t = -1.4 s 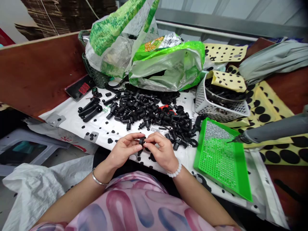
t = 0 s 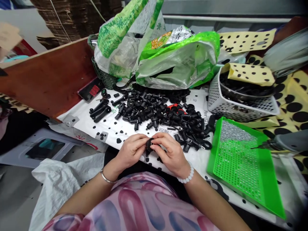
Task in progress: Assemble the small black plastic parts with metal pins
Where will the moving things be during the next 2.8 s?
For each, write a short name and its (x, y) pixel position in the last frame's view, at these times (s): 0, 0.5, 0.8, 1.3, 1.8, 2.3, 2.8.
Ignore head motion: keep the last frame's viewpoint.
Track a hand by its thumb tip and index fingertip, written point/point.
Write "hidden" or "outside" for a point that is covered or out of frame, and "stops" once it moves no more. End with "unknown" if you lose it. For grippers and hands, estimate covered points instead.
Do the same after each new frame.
black plastic part with round head: (151, 144) (156, 137) (158, 136) (153, 140) (149, 146) (144, 149) (143, 150)
small black plastic connector: (148, 144) (134, 120) hidden hidden hidden hidden hidden
small black plastic connector: hidden hidden (137, 121) (148, 139) (145, 146) (141, 148) (140, 150)
left hand: (144, 143)/(152, 140) (133, 126)/(140, 124) (138, 130)/(142, 126) (145, 142)/(149, 135) (142, 145)/(144, 144) (140, 148)/(141, 146) (138, 151)/(139, 148)
right hand: (155, 144)/(152, 144) (161, 139)/(158, 137) (163, 137)/(160, 136) (158, 142)/(155, 140) (155, 148)/(150, 147) (149, 149)/(146, 148) (143, 157)/(140, 142)

